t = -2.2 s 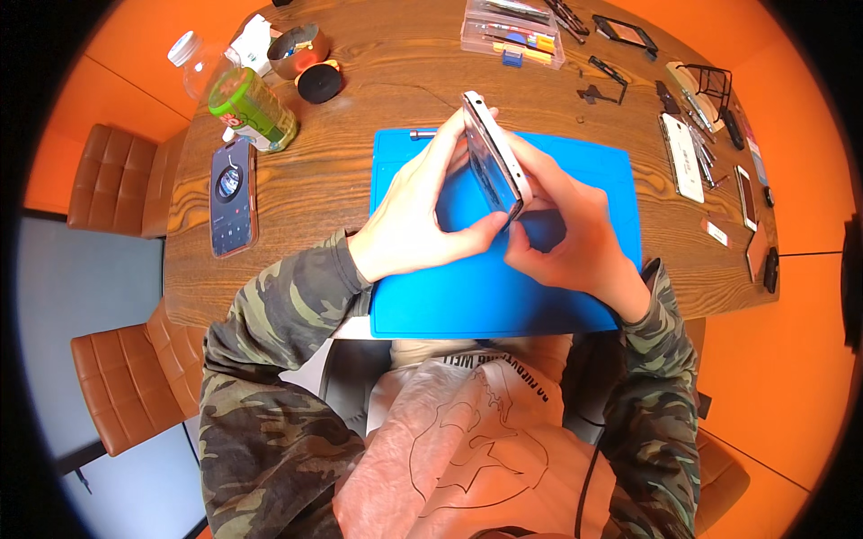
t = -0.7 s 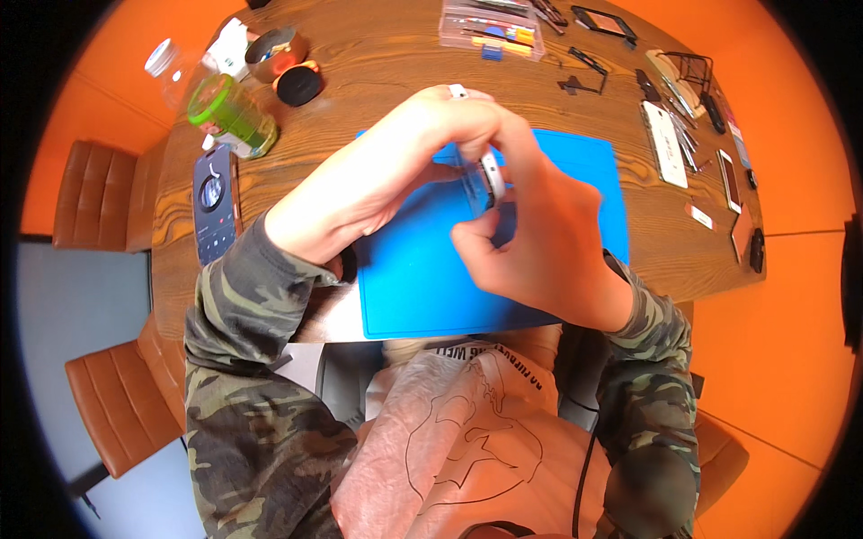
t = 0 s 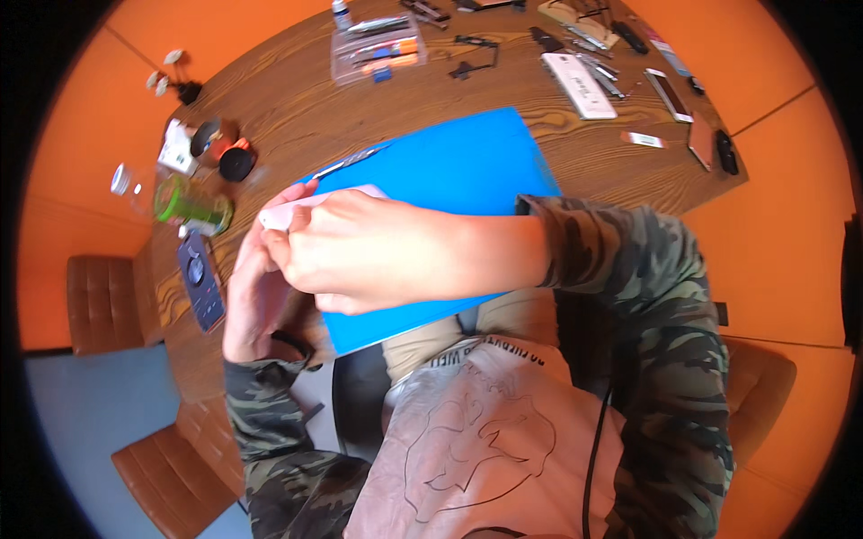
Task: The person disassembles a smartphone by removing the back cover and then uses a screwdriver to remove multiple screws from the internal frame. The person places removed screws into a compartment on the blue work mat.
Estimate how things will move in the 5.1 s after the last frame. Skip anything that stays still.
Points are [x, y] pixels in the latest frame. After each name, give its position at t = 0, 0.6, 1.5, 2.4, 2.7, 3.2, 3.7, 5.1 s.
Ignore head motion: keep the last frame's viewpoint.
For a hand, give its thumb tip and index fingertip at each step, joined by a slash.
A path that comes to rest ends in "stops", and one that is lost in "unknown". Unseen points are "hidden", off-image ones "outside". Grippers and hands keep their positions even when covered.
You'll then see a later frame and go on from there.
smartphone body: [321, 209] [355, 242] [435, 214] [431, 214] [433, 216] [443, 219] [394, 147] [366, 176]
white phone back cover: [318, 203] [355, 236] [447, 211] [443, 211] [441, 212] [462, 211] [422, 133] [389, 166]
left hand: [259, 231]/[306, 184] [335, 299]/[318, 236] [430, 260]/[422, 209] [457, 261]/[430, 206] [459, 259]/[436, 206] [428, 241]/[430, 207] [422, 166]/[363, 119] [398, 226]/[360, 117]
right hand: [334, 266]/[313, 248] [373, 295]/[341, 284] [434, 219]/[431, 194] [436, 251]/[438, 249] [439, 255]/[449, 268] [452, 242]/[444, 235] [436, 214]/[403, 145] [395, 169]/[371, 129]

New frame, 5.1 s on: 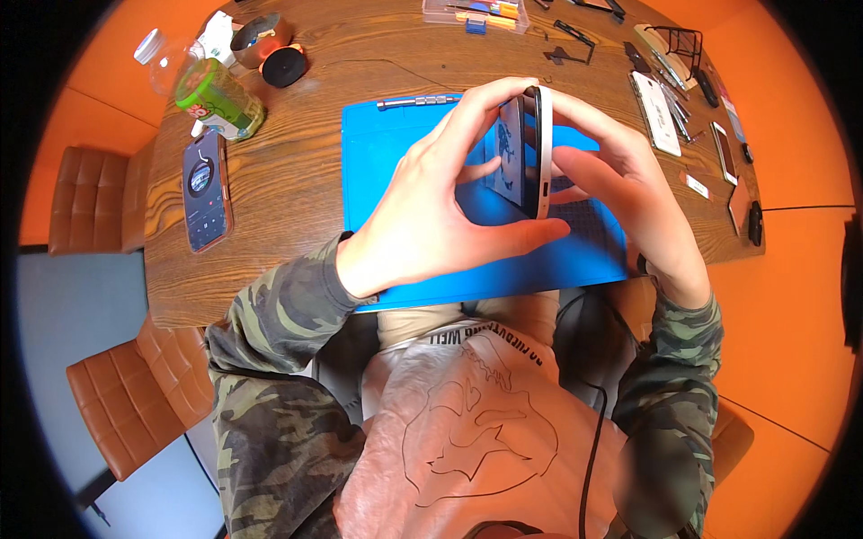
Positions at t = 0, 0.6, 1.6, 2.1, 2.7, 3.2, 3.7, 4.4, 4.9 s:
smartphone body: [515, 151] [529, 181] [508, 153] [440, 132] [409, 134] [425, 129] [430, 130] [473, 136] [473, 140]
white phone back cover: [545, 151] [551, 211] [525, 189] [543, 140] [572, 126] [577, 137] [598, 105] [577, 51] [586, 52]
yellow phone battery: hidden hidden hidden [476, 141] [497, 117] [562, 115] [577, 100] [552, 33] [571, 47]
precision screwdriver: [421, 101] [421, 101] [421, 101] [421, 101] [421, 101] [421, 101] [421, 101] [421, 101] [453, 72]
left hand: [532, 215]/[533, 86] [538, 159]/[570, 100] [546, 100]/[542, 128] [407, 73]/[402, 91] [366, 112]/[378, 114] [370, 102]/[387, 105] [374, 100]/[391, 102] [433, 176]/[436, 95] [436, 179]/[429, 105]
right hand: [553, 160]/[528, 96] [553, 173]/[532, 137] [510, 69]/[480, 77] [560, 91]/[537, 83] [580, 120]/[578, 90] [562, 144]/[561, 87] [577, 120]/[578, 85] [512, 52]/[521, 44] [473, 69]/[471, 59]

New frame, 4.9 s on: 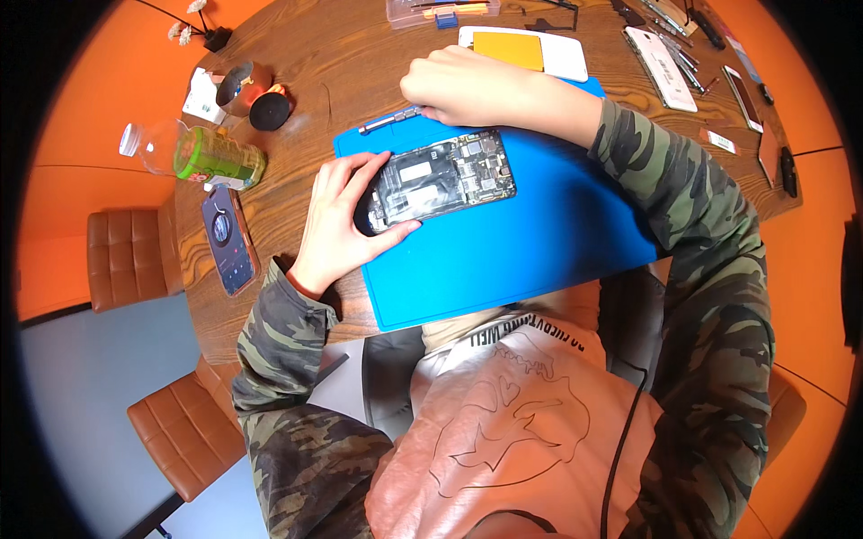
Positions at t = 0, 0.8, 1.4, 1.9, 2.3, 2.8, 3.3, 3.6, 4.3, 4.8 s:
smartphone body: [441, 179] [466, 178] [471, 183] [477, 179] [481, 176] [484, 174] [483, 169] [502, 163] [498, 171] [506, 167]
precision screwdriver: [401, 117] [521, 72] [522, 91] [492, 79] [503, 82] [509, 83] [486, 71] [505, 71] [525, 88] [602, 44]
left hand: [413, 226]/[388, 156] [433, 223]/[412, 146] [437, 231]/[415, 148] [442, 226]/[422, 145] [441, 226]/[423, 144] [450, 223]/[430, 146] [452, 222]/[443, 138] [469, 218]/[469, 125] [469, 214]/[473, 138] [479, 209]/[478, 131]
right hand: [427, 104]/[423, 93] [497, 90]/[491, 94] [494, 113]/[490, 119] [485, 103]/[496, 112] [495, 94]/[495, 91] [504, 95]/[488, 69] [508, 93]/[519, 86] [526, 93]/[534, 96] [525, 102]/[522, 98] [566, 45]/[564, 39]

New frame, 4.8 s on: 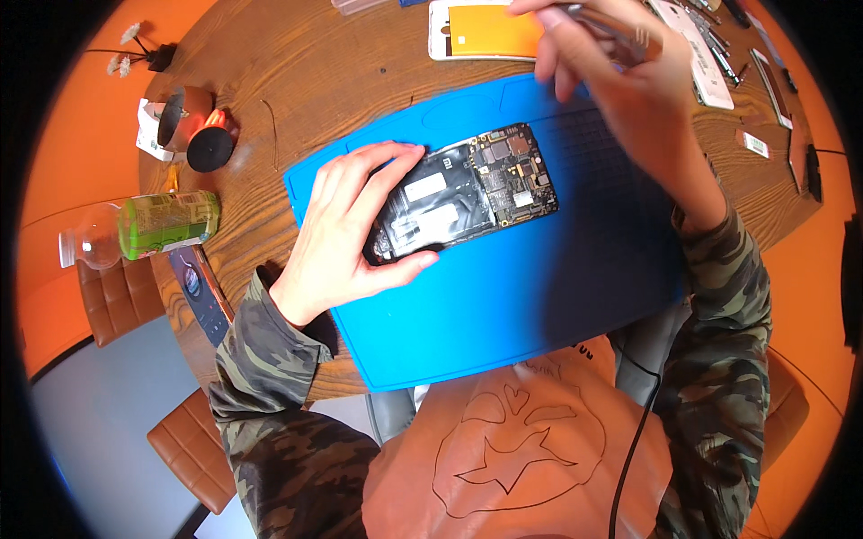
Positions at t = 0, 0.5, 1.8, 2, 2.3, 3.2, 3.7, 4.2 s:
smartphone body: [461, 191] [469, 210] stops
white phone back cover: [512, 31] [521, 34] [701, 125] [701, 126] [702, 129] [707, 134] stops
yellow phone battery: [494, 30] [500, 33] [686, 105] [688, 107] [687, 110] [691, 113] stops
precision screwdriver: [593, 22] [580, 23] [739, 160] [738, 160] [737, 160] [741, 167] stops
left hand: [423, 252]/[416, 157] [367, 172]/[370, 132] [388, 73]/[352, 34] [402, 67]/[365, 9] [366, 33]/outside [350, 47]/[300, 12] [307, 79]/[284, 87] [331, 135]/[288, 87]
right hand: [521, 32]/[522, 21] [555, 62]/[572, 26] [686, 157]/[731, 148] [685, 158]/[731, 147] [686, 162]/[731, 149] [690, 166]/[733, 152] stops

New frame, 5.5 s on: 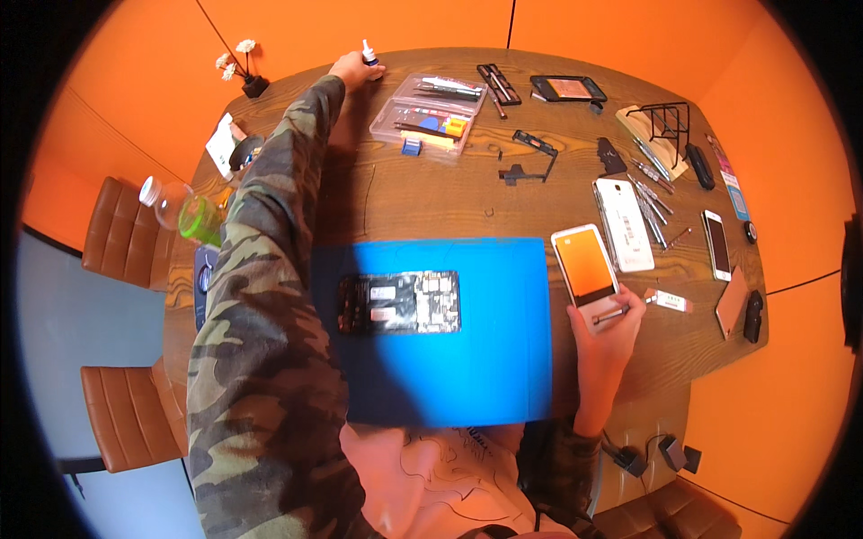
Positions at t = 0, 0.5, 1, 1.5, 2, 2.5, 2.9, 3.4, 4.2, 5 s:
precision screwdriver: [623, 310] [641, 320] [522, 396] [556, 384] [578, 352] [591, 323] [581, 313] [572, 284] [620, 284] [551, 201]
blue silicone work mat: [429, 329] [429, 329] [429, 329] [427, 320] [443, 311] [443, 299] [438, 286] [434, 261] stops
left hand: [385, 70]/[369, 66] [375, 135]/[370, 107] [348, 415]/[335, 318] [317, 287]/[298, 257] [333, 258]/[311, 243] [326, 235]/[329, 223] [321, 217]/[325, 206] [315, 200]/[313, 191] [398, 163]/[389, 142] [348, 109]/[340, 103]
right hand: [577, 308]/[618, 293] [582, 315]/[630, 311] [492, 411]/[516, 399] [553, 384]/[554, 383] [565, 328]/[581, 344] [553, 314]/[578, 324] [545, 305]/[570, 315] [540, 278]/[560, 286] [597, 265]/[603, 278] [522, 195]/[540, 201]

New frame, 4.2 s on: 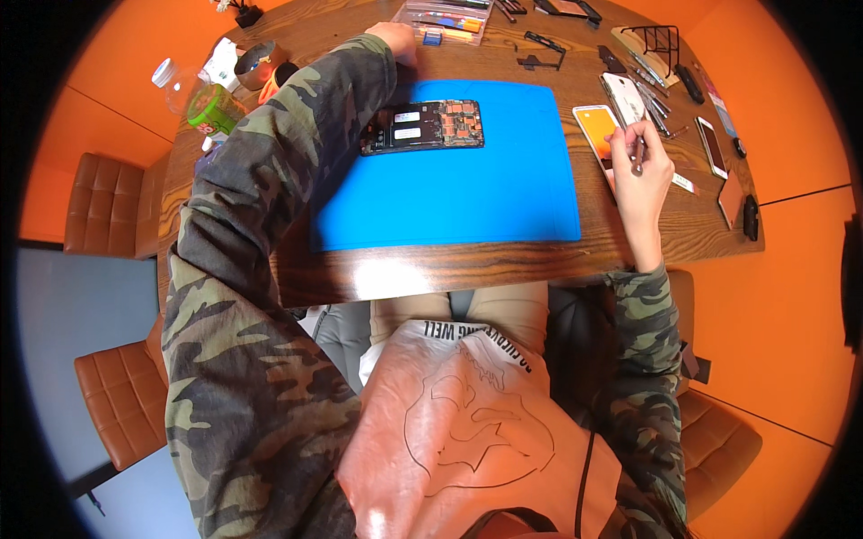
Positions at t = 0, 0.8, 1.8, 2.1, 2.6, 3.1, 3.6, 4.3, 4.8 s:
precision screwdriver: [639, 148] [573, 77] [523, 143] [560, 108] [549, 112] [557, 109] [559, 107] [563, 99] [572, 79]
blue silicone work mat: [448, 163] [446, 164] [443, 198] [443, 191] [444, 183] stops
left hand: [411, 66]/[400, 50] [357, 25]/[347, 21] [512, 98]/[507, 80] [511, 73]/[497, 61] [517, 90]/[514, 84] [513, 81]/[507, 80] [514, 86]/[513, 84] [508, 52]/[511, 50] [515, 34]/[519, 26]
right hand: [617, 132]/[623, 144] [548, 71]/[562, 78] [523, 159]/[523, 153] [541, 121]/[550, 123] [536, 131]/[542, 125] [539, 122]/[549, 122] [542, 119]/[551, 120] [543, 116]/[555, 117] [551, 89]/[567, 97]

